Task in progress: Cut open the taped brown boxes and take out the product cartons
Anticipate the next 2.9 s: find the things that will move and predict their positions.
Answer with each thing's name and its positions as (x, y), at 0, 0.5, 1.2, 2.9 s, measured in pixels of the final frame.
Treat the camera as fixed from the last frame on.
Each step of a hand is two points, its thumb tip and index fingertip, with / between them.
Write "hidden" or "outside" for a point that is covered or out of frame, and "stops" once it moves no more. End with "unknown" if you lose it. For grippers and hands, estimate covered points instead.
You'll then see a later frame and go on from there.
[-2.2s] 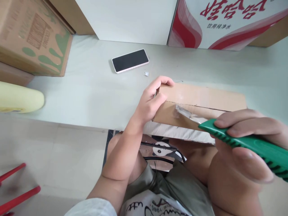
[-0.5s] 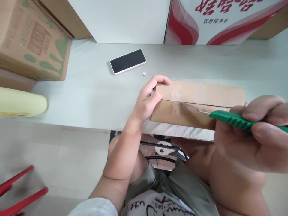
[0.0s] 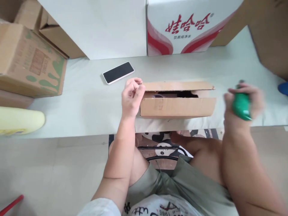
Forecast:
narrow plain brown cardboard box: (176, 101) (174, 101) (177, 103) (180, 105)
green utility knife: (242, 104) (209, 95) (213, 95) (213, 95)
pink cartoon product carton: hidden (168, 97) (168, 97) (170, 103)
left hand: (141, 86)/(138, 95) (137, 94)/(151, 101) (126, 92)/(136, 104) (151, 99)/(149, 111)
right hand: (223, 95)/(230, 93) (204, 99)/(202, 92) (232, 116)/(199, 111) (173, 108)/(170, 98)

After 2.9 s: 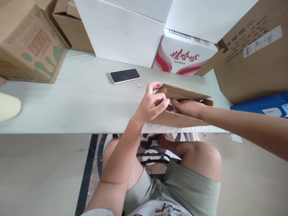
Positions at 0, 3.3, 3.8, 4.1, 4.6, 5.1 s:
narrow plain brown cardboard box: (182, 109) (173, 94) stops
pink cartoon product carton: (172, 107) (237, 69) (214, 83) (208, 78) (202, 71) (202, 71)
left hand: (167, 100)/(162, 109) (236, 42)/(229, 42) (195, 124)/(192, 128) (188, 117)/(187, 120) (186, 117)/(185, 119) (185, 115)/(185, 118)
right hand: (173, 112)/(170, 104) (242, 76)/(241, 66) (212, 87)/(211, 90) (207, 79)/(204, 85) (201, 69)/(199, 75) (207, 69)/(197, 76)

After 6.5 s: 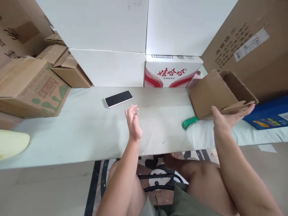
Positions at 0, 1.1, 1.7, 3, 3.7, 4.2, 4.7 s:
green utility knife: (191, 122) (191, 122) (191, 122) (191, 122) (197, 122) (235, 125) (224, 110)
brown cardboard box with green print: (34, 89) (34, 89) (34, 89) (154, 116) (157, 121) (166, 119) (175, 121)
left hand: (134, 114)/(136, 106) (135, 113)/(143, 116) (96, 123)/(95, 124) (79, 130)/(84, 122) (140, 121)/(146, 113) (146, 123)/(152, 114) (150, 123)/(154, 114)

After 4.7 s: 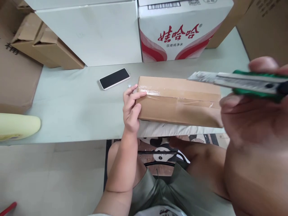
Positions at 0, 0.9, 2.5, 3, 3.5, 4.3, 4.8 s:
green utility knife: (250, 83) (237, 115) hidden hidden hidden (202, 98) hidden
brown cardboard box with green print: (179, 102) (178, 101) (168, 104) (173, 101) (175, 103) (176, 137) (184, 124)
left hand: (139, 106)/(145, 95) (139, 106)/(145, 95) (120, 113)/(132, 112) (136, 104)/(140, 97) (127, 105)/(151, 109) (155, 133)/(156, 134) (142, 136)/(133, 131)
right hand: outside/(267, 76) (230, 119)/(229, 111) unknown

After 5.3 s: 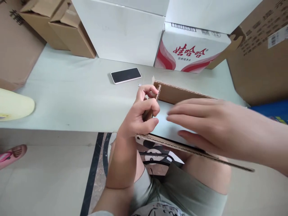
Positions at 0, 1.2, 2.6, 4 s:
brown cardboard box with green print: (187, 120) (196, 120) (194, 127) (183, 125)
light blue product carton: (167, 123) (178, 117) (189, 120) (225, 115)
left hand: (158, 120)/(151, 118) (170, 114)/(162, 118) (170, 153)/(175, 92) (166, 106)/(162, 97)

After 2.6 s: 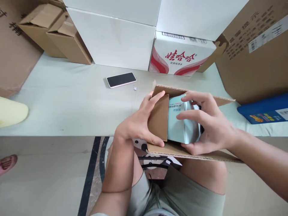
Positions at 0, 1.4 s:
brown cardboard box with green print: (184, 125) (173, 123)
light blue product carton: (184, 120) (215, 113)
left hand: (163, 151)/(166, 93) (156, 106)/(154, 98)
right hand: (181, 141)/(180, 119) (226, 154)/(272, 97)

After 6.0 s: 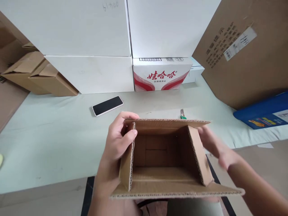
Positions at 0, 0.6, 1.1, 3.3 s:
brown cardboard box with green print: (166, 157) (163, 161) (266, 84) (190, 74)
left hand: (136, 130)/(137, 121) (122, 125)/(126, 114) (109, 115)/(119, 112) (89, 123)/(107, 122)
right hand: (215, 159)/(192, 117) (199, 200)/(227, 146) (240, 112)/outside (163, 92)/(164, 88)

